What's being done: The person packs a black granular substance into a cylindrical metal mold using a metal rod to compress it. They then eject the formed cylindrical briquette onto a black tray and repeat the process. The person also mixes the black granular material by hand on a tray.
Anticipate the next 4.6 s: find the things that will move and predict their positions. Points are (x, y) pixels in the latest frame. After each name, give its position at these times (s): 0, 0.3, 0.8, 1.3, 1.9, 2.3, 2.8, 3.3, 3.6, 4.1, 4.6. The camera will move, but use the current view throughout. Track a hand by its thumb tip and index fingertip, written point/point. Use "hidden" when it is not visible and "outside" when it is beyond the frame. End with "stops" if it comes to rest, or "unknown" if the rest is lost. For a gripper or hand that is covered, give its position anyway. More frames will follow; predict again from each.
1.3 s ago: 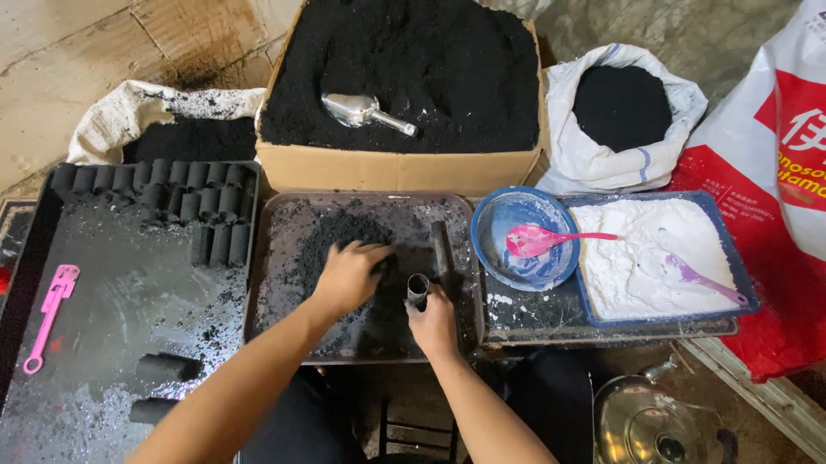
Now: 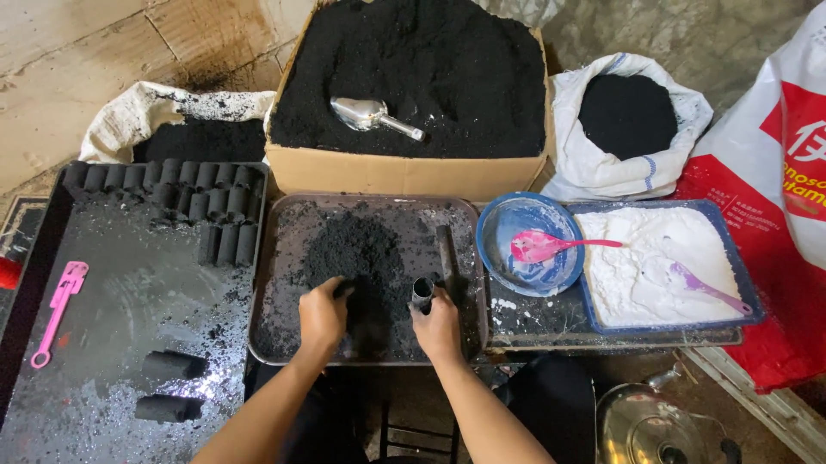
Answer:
left hand: (347, 293)/(345, 283) (381, 287)/(386, 271) (418, 282)/(431, 273) (410, 279)/(416, 280) (413, 282)/(411, 288) (414, 282)/(421, 286) (414, 284)/(456, 271) (385, 291)/(398, 257) (410, 324)/(416, 287) (378, 308)/(387, 298) (377, 316)/(317, 310)
right hand: (411, 308)/(424, 293) (411, 305)/(424, 290) (415, 306)/(426, 287) (415, 306)/(428, 288) (416, 305)/(428, 288) (414, 305)/(428, 287) (417, 302)/(431, 285) (410, 305)/(422, 288) (414, 303)/(423, 291) (410, 305)/(423, 300) (408, 307)/(420, 312)

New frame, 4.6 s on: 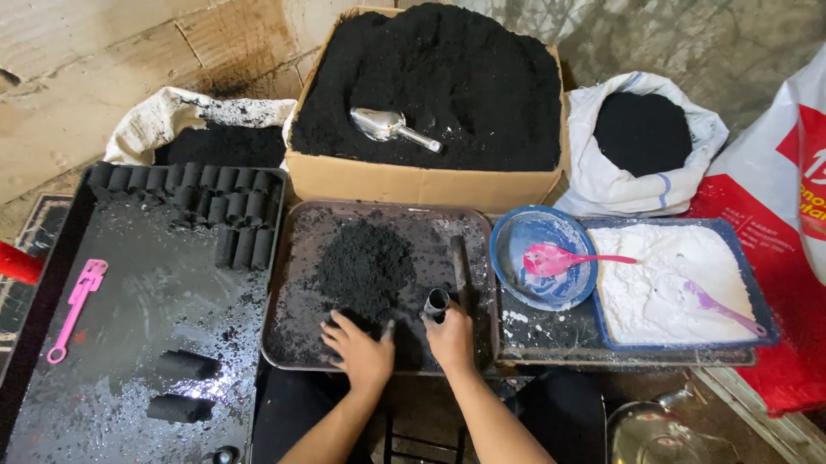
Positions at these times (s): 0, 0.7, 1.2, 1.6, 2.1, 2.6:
left hand: (391, 323)/(331, 315) (368, 319)/(366, 297) (373, 349)/(371, 292) (357, 313)/(394, 272) (382, 334)/(370, 287) (396, 305)/(351, 286)

